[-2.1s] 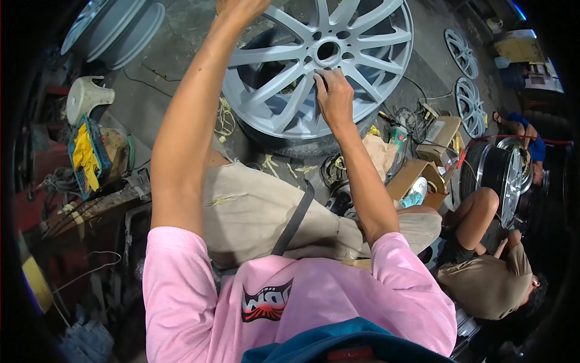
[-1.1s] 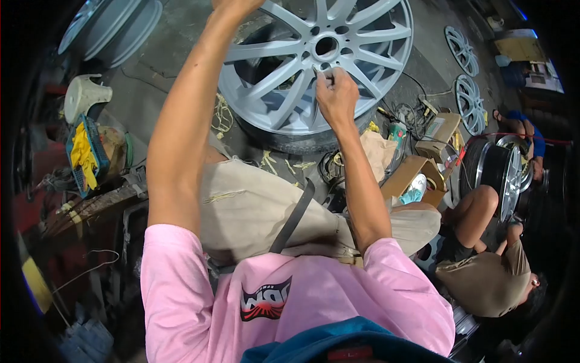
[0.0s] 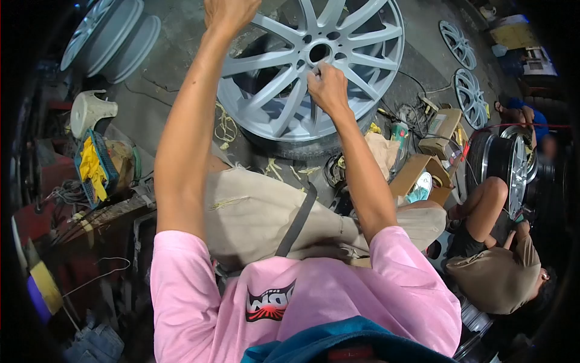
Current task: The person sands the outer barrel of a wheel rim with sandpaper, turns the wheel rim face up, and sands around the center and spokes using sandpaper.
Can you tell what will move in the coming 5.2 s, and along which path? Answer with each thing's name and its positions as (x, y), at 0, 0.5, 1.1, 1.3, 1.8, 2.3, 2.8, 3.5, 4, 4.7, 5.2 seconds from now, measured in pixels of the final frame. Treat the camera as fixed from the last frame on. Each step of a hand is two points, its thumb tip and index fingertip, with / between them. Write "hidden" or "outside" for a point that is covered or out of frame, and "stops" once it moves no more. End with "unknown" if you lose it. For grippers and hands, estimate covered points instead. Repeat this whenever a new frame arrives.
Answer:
small folded sandpaper piece: (314, 70) (319, 68) (307, 59) (306, 52) (311, 56) (305, 53) (308, 55) (304, 49) (308, 54) (333, 40) (358, 80)
right hand: (310, 73)/(318, 77) (327, 72)/(331, 78) (311, 63)/(317, 67) (302, 54)/(308, 57) (301, 55)/(305, 59) (300, 58)/(304, 54) (306, 60)/(309, 60) (302, 55)/(306, 56) (312, 59)/(317, 58) (343, 47)/(347, 52) (370, 84)/(371, 87)

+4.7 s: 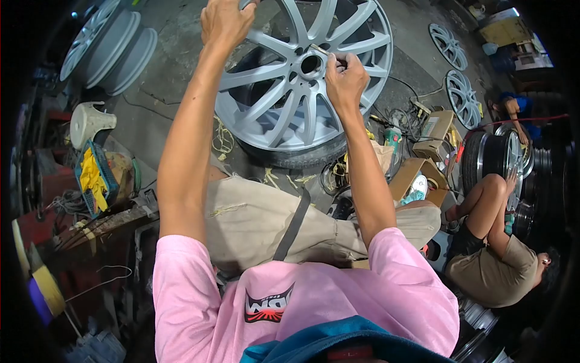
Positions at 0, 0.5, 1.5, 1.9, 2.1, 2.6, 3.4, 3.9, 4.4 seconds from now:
small folded sandpaper piece: (322, 51) (347, 88) (349, 121) (347, 130) (341, 134) (340, 132) (347, 125) (351, 109) (331, 72)
left hand: (249, 6)/(238, 0) (265, 13)/(254, 6) (345, 116)/(340, 111) (346, 129)/(344, 123) (336, 128)/(330, 124) (344, 124)/(333, 134) (347, 125)/(332, 130) (349, 100)/(338, 113) (298, 28)/(289, 36)
right hand: (331, 57)/(336, 61) (359, 91)/(360, 94) (358, 129)/(354, 122) (356, 130)/(346, 134) (347, 132)/(339, 137) (350, 132)/(344, 131) (353, 129)/(343, 125) (359, 120)/(364, 107) (339, 78)/(341, 79)

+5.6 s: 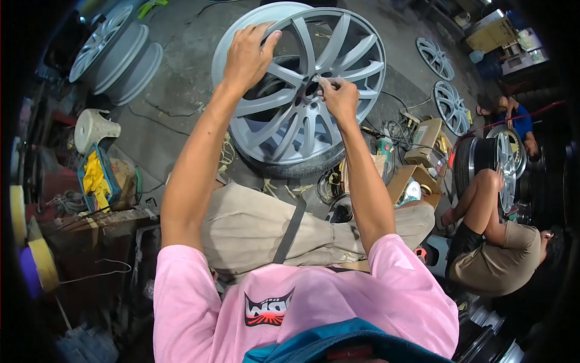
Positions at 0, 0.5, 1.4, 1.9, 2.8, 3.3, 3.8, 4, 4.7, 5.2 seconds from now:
small folded sandpaper piece: (320, 80) (319, 79) (320, 79) (322, 80) (341, 120) (313, 175) (297, 171) (307, 144) hidden hidden
beige cloth rag: (370, 171) (370, 171) (370, 171) (370, 171) (370, 171) (370, 171) (370, 171) (370, 171) (370, 171) (354, 172)
left hand: (280, 36)/(274, 24) (278, 34)/(274, 23) (280, 35)/(278, 24) (277, 36)/(273, 28) (273, 29)/(264, 20) (260, 24)/(245, 20) (265, 39)/(255, 40) (267, 42)/(262, 36) (225, 36)/(226, 39) (201, 163)/(197, 163)
right hand: (323, 77)/(323, 83) (319, 75)/(320, 80) (321, 76)/(321, 81) (322, 82)/(322, 87) (345, 121)/(344, 124) (320, 174)/(323, 171) (306, 171)/(311, 169) (320, 148)/(319, 153) (374, 111)/(369, 117) (358, 170)/(364, 166)

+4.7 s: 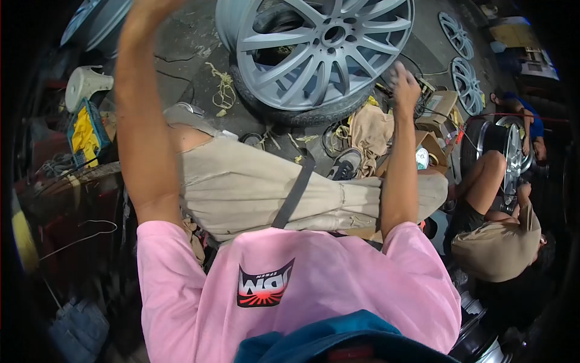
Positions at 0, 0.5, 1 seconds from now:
left hand: outside (197, 106)/(194, 106) (207, 119)/(205, 119)
right hand: (397, 65)/(390, 71) (368, 126)/(374, 124) (382, 106)/(387, 114)

